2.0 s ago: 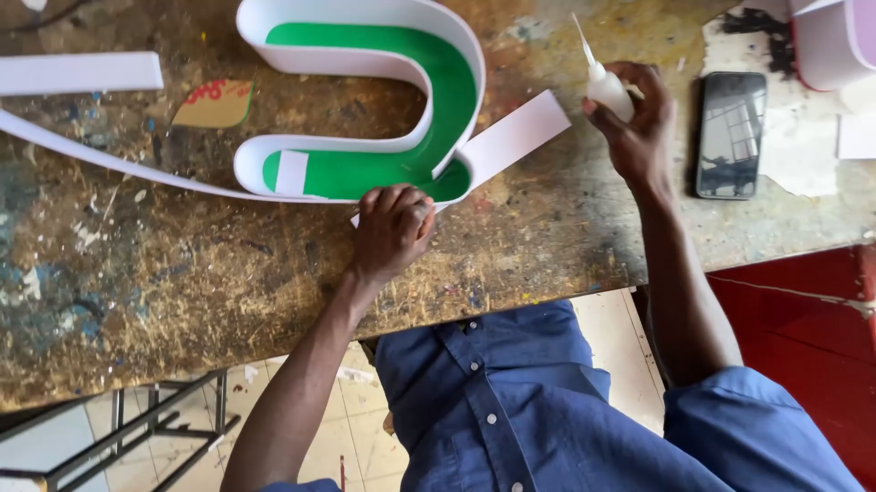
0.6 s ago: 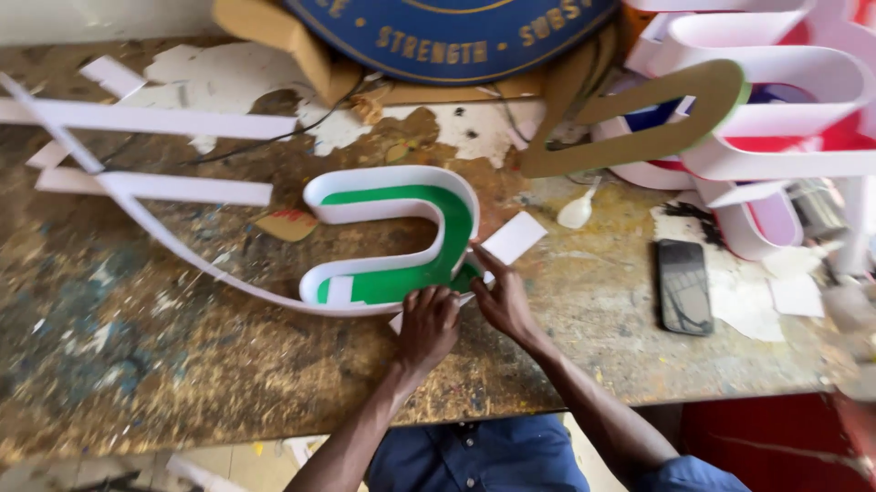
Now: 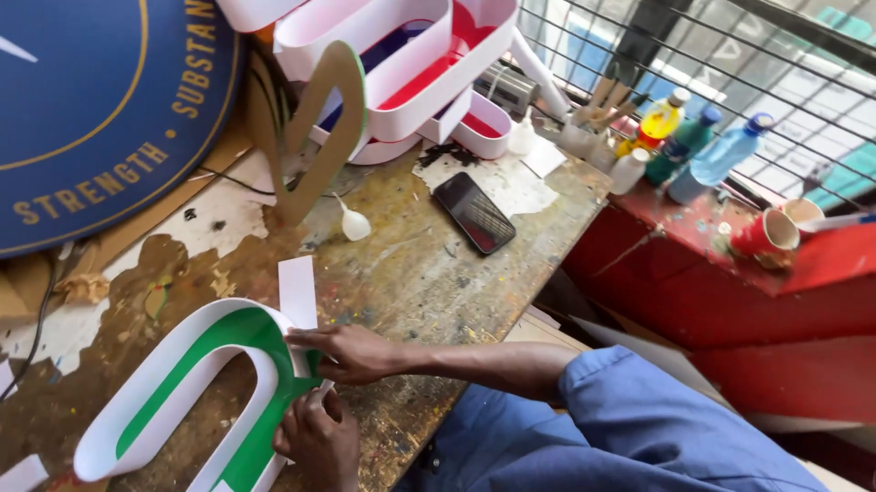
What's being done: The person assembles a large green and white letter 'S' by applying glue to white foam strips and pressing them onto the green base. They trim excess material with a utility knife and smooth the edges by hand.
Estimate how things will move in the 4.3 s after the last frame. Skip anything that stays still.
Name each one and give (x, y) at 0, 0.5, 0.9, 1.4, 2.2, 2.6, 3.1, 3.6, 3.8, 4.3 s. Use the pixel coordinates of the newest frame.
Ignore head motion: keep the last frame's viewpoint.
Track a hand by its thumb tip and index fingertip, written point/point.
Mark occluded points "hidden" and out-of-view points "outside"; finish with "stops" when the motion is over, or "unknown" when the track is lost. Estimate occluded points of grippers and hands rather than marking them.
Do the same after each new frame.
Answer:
short flat white foam strip: (300, 312) (305, 312) (313, 324) (357, 400) (345, 409) stops
green letter with white foam walls: (271, 353) (273, 344) (269, 339) (273, 332) (287, 335) (290, 347) (290, 356) stops
left hand: (320, 391)/(321, 393) (323, 393)/(316, 397) (319, 394)/(320, 401) (323, 397)/(324, 401) (303, 419)/(306, 399) (310, 414)/(310, 401) stops
right hand: (319, 366)/(284, 338) (318, 336)/(297, 315) (293, 309)/(275, 290) (328, 330)/(309, 321) (316, 357)/(310, 342) (310, 367)/(305, 348) (316, 355)/(305, 344) (319, 385)/(317, 381) (321, 382)/(329, 384) (330, 372)/(333, 379)

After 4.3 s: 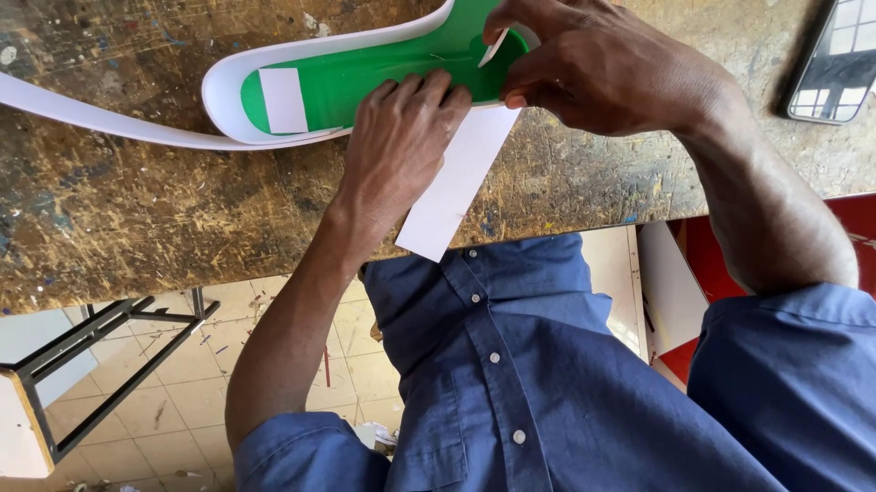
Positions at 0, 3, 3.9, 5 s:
small white glue bottle: hidden outside (545, 72) (553, 77)
green letter with white foam walls: (468, 21) outside outside outside
long curved white foam strip: (137, 128) (139, 99) (138, 61) (147, 57)
left hand: (434, 110)/(452, 100) (446, 94)/(444, 103) stops
right hand: (518, 96)/(509, 108) outside (508, 57)/(526, 6) (514, 47)/(537, 10)

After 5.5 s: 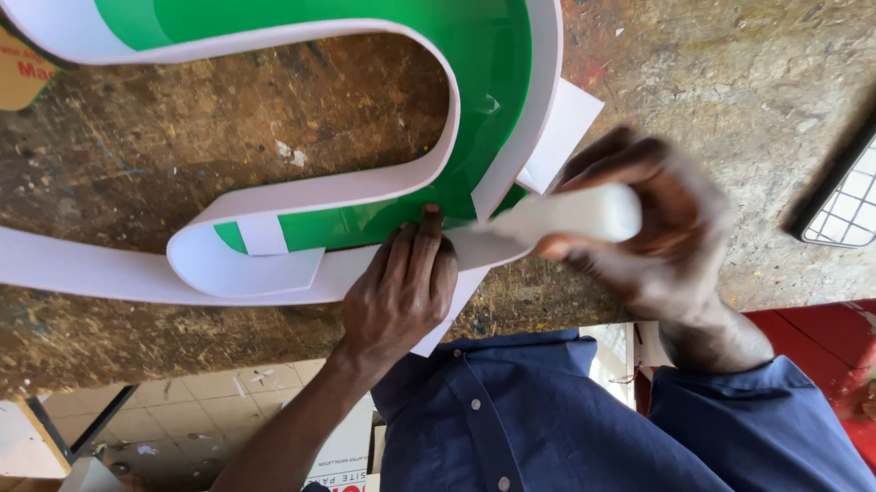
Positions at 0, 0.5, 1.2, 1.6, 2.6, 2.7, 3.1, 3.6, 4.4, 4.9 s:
small white glue bottle: (575, 216) (704, 101) hidden hidden hidden hidden hidden hidden hidden hidden
short flat white foam strip: (545, 157) (545, 157) (545, 157) (477, 246) (463, 258) (444, 254) stops
green letter with white foam walls: (493, 82) (488, 105) (490, 116) (491, 115) (531, 98) (533, 132) (515, 148) (501, 145) stops
long curved white foam strip: (109, 273) (81, 311) (35, 328) (27, 333) (33, 278) (26, 279) (36, 255) (54, 267) (66, 266) (65, 268)
left hand: (442, 247)/(437, 250) (428, 242)/(437, 241) (431, 246)/(434, 254) (436, 245)/(434, 249) (435, 230)/(455, 229) (428, 225)/(459, 219) (391, 211)/(407, 186) (417, 220)/(410, 194) (414, 219)/(413, 207) (421, 223)/(416, 214)
right hand: (551, 249)/(584, 188) (678, 117)/(730, 48) (687, 127)/(726, 107) (496, 282)/(494, 278) (501, 305)/(492, 303) (503, 289)/(501, 282) (517, 289)/(523, 263) (500, 234)/(477, 203) (490, 239)/(486, 238) (475, 263)/(472, 239)

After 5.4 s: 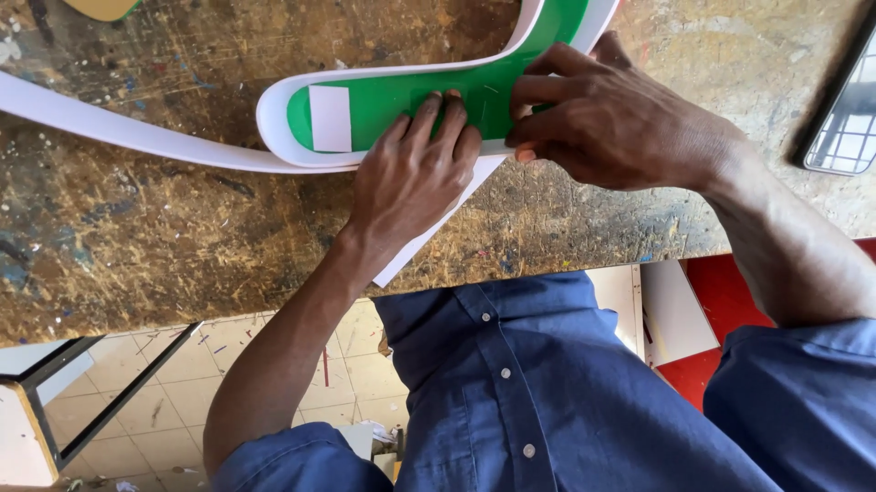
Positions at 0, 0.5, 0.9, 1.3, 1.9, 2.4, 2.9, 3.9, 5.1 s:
green letter with white foam walls: (558, 16) (562, 13) (569, 4) (569, 9) outside outside outside outside (603, 21)
long curved white foam strip: (151, 139) (144, 142) (129, 141) (125, 150) (99, 145) (62, 140) (61, 145) (85, 162) (157, 188)
left hand: (469, 135)/(462, 134) (459, 146)/(461, 130) (459, 147)/(465, 126) (462, 145)/(463, 128) (460, 143)/(461, 121) (462, 144)/(462, 127) (460, 142)/(459, 131) (422, 153)/(433, 166) (460, 166)/(463, 185)
right hand: (519, 161)/(521, 148) (518, 155)/(525, 154) (504, 149)/(505, 132) (575, 124)/(532, 106) (642, 128)/outside (647, 86)/(655, 21) (493, 159)/(488, 136) (485, 177)/(482, 146) unknown

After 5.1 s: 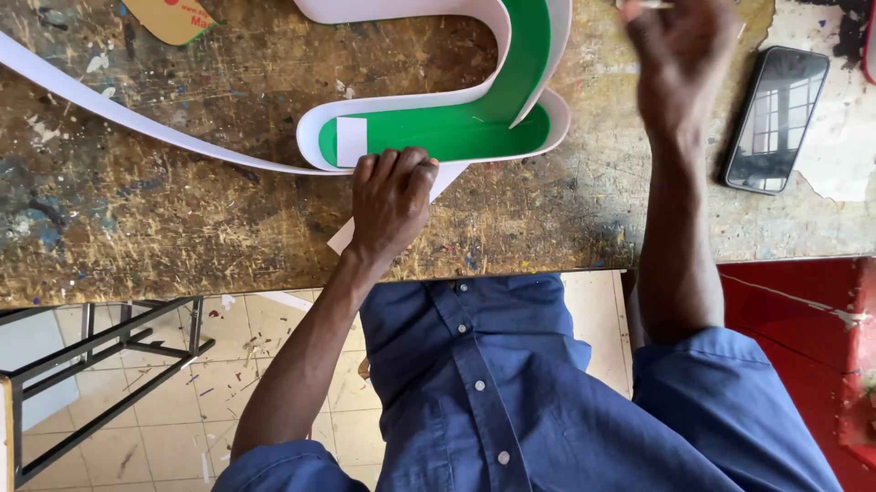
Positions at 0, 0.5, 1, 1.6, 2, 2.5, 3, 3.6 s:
small white glue bottle: hidden hidden (556, 28) (522, 86) (500, 94) (491, 100) (502, 101) (517, 97)
green letter with white foam walls: (528, 48) (528, 50) (529, 31) (538, 31) (542, 36) stops
long curved white foam strip: (185, 141) (195, 145) (204, 138) (207, 120) (210, 125) (212, 125) stops
left hand: (427, 160)/(427, 172) (427, 165)/(426, 177) (428, 169)/(432, 175) (436, 182)/(434, 182) (440, 191)/(436, 193) (440, 190)/(436, 198) stops

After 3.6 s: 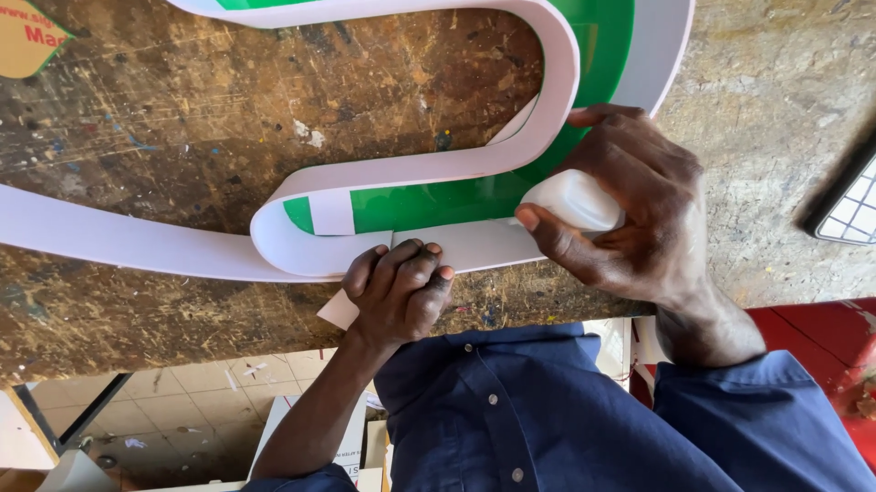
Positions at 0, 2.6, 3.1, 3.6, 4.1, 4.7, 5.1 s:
small white glue bottle: (571, 202) hidden outside stops
green letter with white foam walls: (605, 55) (608, 85) (613, 55) (610, 69) (621, 92) (619, 97) (619, 99)
long curved white foam strip: (123, 241) (76, 265) (64, 262) (53, 243) (62, 281) (65, 303) (63, 305)
left hand: (447, 263)/(439, 286) (426, 224)/(440, 249) (421, 230)/(437, 250) (421, 231)/(440, 251) (413, 266)/(443, 271) (417, 251)/(442, 266) (407, 247)/(438, 260)

